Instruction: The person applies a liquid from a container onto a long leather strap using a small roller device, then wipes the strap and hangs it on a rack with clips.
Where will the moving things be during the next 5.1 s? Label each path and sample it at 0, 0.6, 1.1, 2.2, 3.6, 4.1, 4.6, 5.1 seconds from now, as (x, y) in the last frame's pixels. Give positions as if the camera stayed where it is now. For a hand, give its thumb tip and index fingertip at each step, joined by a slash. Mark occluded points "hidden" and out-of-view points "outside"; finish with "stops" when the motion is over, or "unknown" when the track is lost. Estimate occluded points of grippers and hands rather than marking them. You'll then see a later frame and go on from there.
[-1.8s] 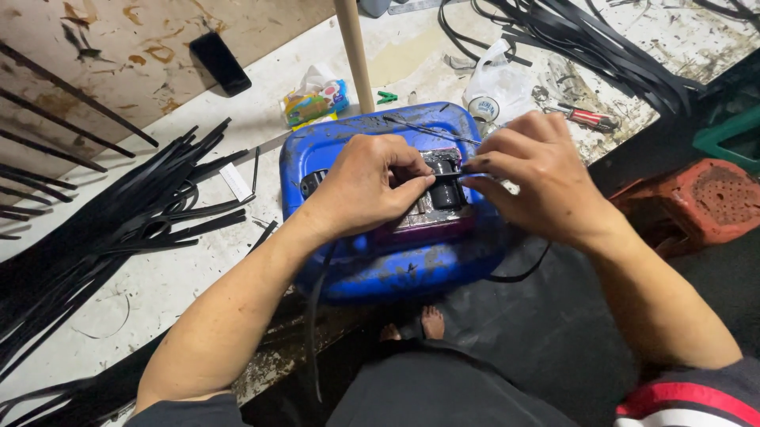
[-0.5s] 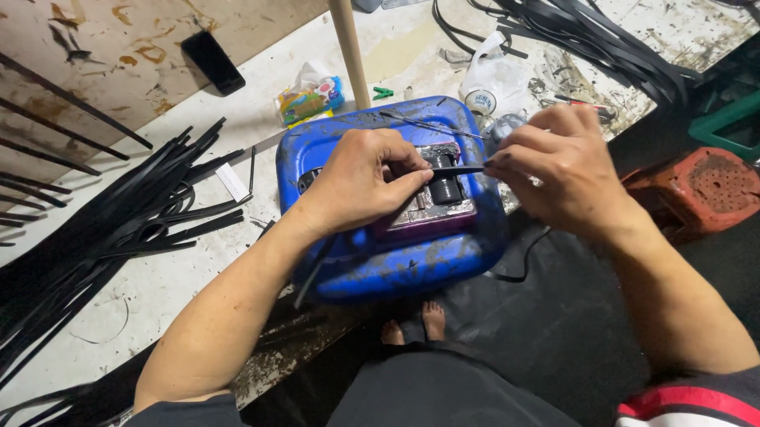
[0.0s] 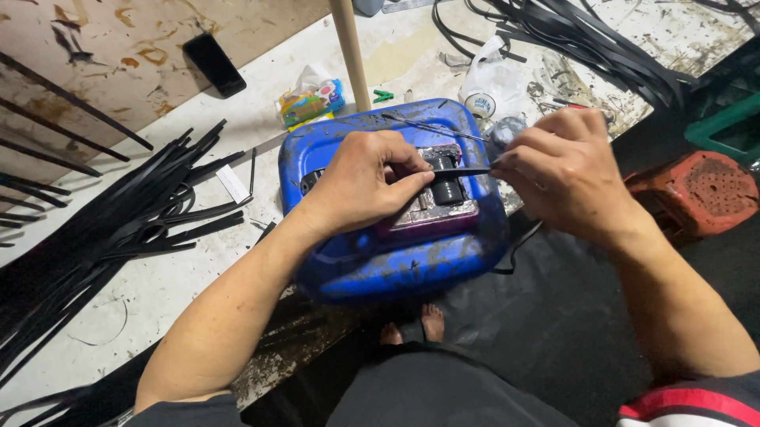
long black leather strap: (468, 172) (478, 171) (475, 169) (493, 167) (535, 166) (526, 211) (510, 218) (516, 231)
left hand: (429, 176)/(427, 179) (432, 175)/(425, 182) (431, 175)/(427, 182) (450, 173)/(469, 151) (480, 174)/(491, 136) (467, 258)/(459, 240) (465, 258)/(442, 268) (487, 282)/(457, 292)
right hand: (489, 168)/(504, 167) (506, 171)/(517, 167) (489, 168)/(498, 165) (513, 151)/(529, 167) (577, 161)/(593, 186) (553, 226)/(553, 224) (526, 227)/(538, 233) (532, 240)/(553, 252)

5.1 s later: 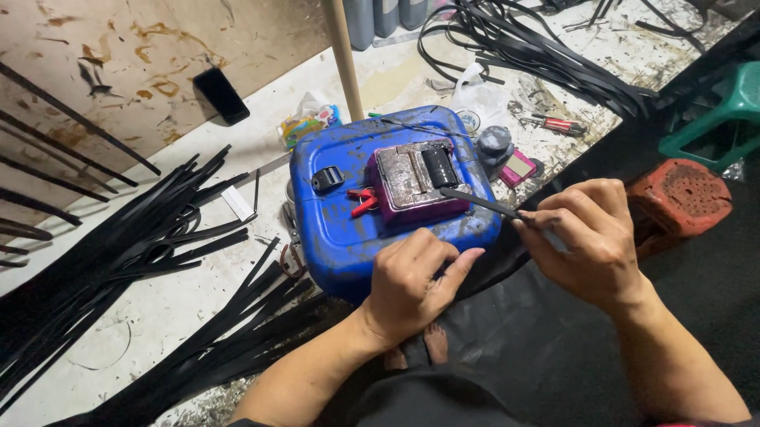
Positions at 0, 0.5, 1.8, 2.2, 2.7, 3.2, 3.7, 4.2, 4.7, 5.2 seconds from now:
long black leather strap: (501, 210) (522, 250) (623, 331) (621, 349) (605, 347) (600, 340) (635, 359) (664, 370) (691, 345) outside
left hand: (479, 253)/(452, 264) (507, 262)/(491, 272) (591, 336)/(595, 345) (569, 356)/(561, 354) (558, 354)/(551, 352) (570, 355)/(571, 358) (607, 369)/(605, 365) (639, 381)/(636, 376) (638, 350)/(640, 357) (730, 314)/(731, 319)
right hand: (516, 217)/(534, 225) (530, 259)/(546, 263) (636, 335)/(622, 340) (628, 353)/(623, 362) (616, 344)/(607, 347) (634, 335)/(619, 337) (650, 355)/(646, 357) (709, 371)/(695, 372) (759, 349)/(752, 359) outside

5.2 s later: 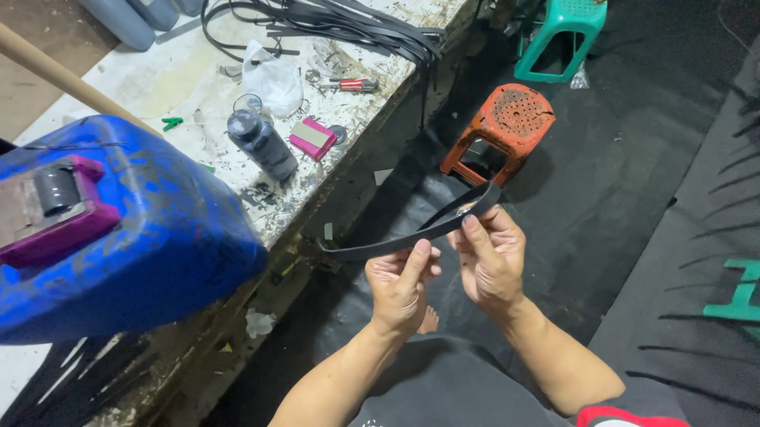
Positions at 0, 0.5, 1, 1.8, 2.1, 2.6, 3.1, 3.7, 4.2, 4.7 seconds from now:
long black leather strap: (449, 225) (489, 188) (498, 184) (501, 178) (502, 176) (520, 157) (550, 109) (620, 15) (593, 2) (563, 61)
left hand: (427, 242)/(429, 246) (449, 213)/(452, 220) (468, 201)/(468, 209) (457, 206)/(457, 217) (452, 208)/(453, 216) (439, 214)/(442, 224) (438, 218)/(444, 222) (669, 42)/(636, 28) (621, 3)/(612, 0) outside/(645, 13)
right hand: (466, 214)/(466, 218) (527, 170)/(523, 173) (514, 178)/(514, 176) (523, 165)/(523, 165) (522, 164)/(522, 163) (563, 129)/(562, 133) (567, 102)/(572, 110) (529, 130)/(531, 140) (513, 140)/(526, 154) (516, 146)/(529, 159)

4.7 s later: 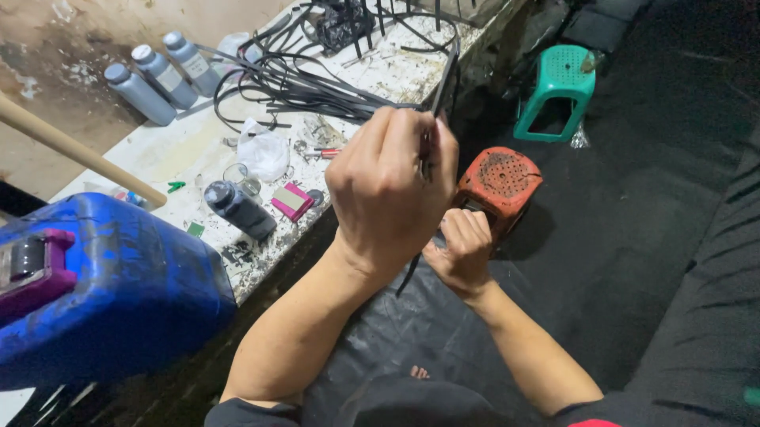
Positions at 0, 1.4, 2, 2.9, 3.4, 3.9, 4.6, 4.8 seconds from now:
long black leather strap: (430, 160) (358, 81) (287, 153) (257, 202) (256, 207) (262, 196) (304, 88) (313, 116)
small green clip: (176, 186) (176, 186) (176, 186) (176, 186) (178, 191) (187, 159) (383, 142) (401, 162)
left hand: (432, 114)/(425, 142) (367, 49)/(369, 72) (297, 159)/(296, 166) (267, 198)/(269, 204) (269, 198)/(267, 204) (271, 191)/(273, 199) (322, 92)/(336, 110) (353, 66)/(365, 83)
right hand: (432, 224)/(444, 237) (405, 205)/(417, 203) (319, 174)/(328, 173) (195, 193)/(184, 190) (201, 194)/(178, 199) (191, 163)/(194, 162) (373, 171)/(384, 156) (389, 189)/(394, 173)

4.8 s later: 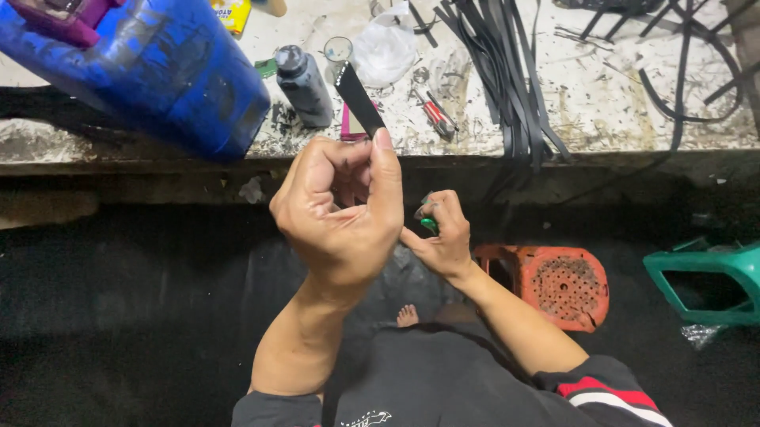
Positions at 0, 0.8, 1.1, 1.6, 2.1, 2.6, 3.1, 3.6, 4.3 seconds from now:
long black leather strap: (363, 109) (496, 220) (486, 209) (470, 195) (450, 191) (421, 184) (413, 182) (466, 169) (603, 82)
small green clip: (429, 221) (590, 244) (602, 235) (597, 222) (578, 213) (548, 214) (547, 206) (642, 196) outside
left hand: (380, 136)/(376, 167) (393, 257)/(359, 318) (336, 267)/(314, 310) (314, 240)/(298, 275) (284, 259)/(274, 292) (222, 272)/(217, 305) (173, 272)/(172, 301) (168, 267)/(174, 297) (330, 139)/(323, 177)
right hand: (401, 224)/(421, 217) (539, 220)/(549, 225) (560, 207)/(571, 212) (559, 195)/(570, 200) (539, 184)/(554, 187) (506, 182)/(523, 185) (513, 173)/(533, 175) (600, 143)/(635, 149) outside

